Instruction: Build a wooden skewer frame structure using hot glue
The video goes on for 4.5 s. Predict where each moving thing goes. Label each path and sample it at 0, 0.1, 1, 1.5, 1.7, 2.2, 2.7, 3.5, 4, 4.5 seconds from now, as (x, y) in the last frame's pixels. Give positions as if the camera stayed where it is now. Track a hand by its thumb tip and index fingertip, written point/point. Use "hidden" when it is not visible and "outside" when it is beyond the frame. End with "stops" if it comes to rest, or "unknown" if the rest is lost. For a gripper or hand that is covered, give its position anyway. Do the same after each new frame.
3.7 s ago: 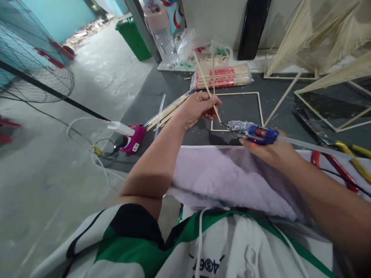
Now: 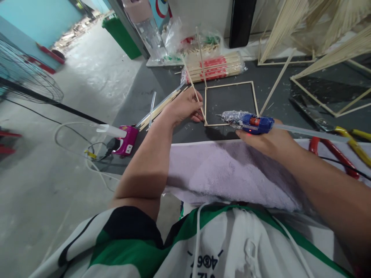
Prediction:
left hand: (208, 106)/(205, 101) (209, 106)/(205, 100) (208, 113)/(204, 106) (207, 114)/(205, 107) (206, 114)/(204, 107) (204, 114)/(203, 108) (207, 112)/(205, 107) stops

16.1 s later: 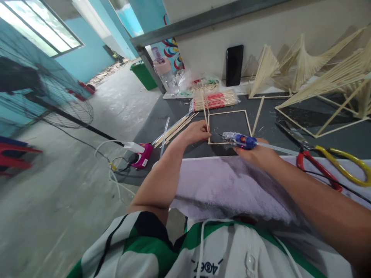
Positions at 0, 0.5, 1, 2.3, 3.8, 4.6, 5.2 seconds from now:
blue hot glue gun: (239, 140) (240, 140) hidden hidden (229, 149) (228, 149) (233, 143)
wooden skewer: (205, 114) (205, 115) (218, 126) (202, 116) stops
left hand: (211, 137)/(209, 134) (208, 136)/(206, 131) (217, 133)/(213, 134) (212, 136)/(211, 136) (213, 132)/(211, 139) stops

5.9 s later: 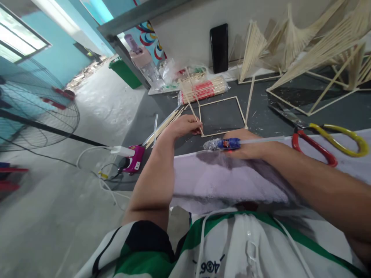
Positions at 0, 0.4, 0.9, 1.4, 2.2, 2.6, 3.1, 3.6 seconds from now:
blue hot glue gun: (224, 144) (234, 127) (231, 126) stops
right hand: (223, 150)/(228, 151) (230, 133)/(232, 132) (228, 132)/(231, 135) stops

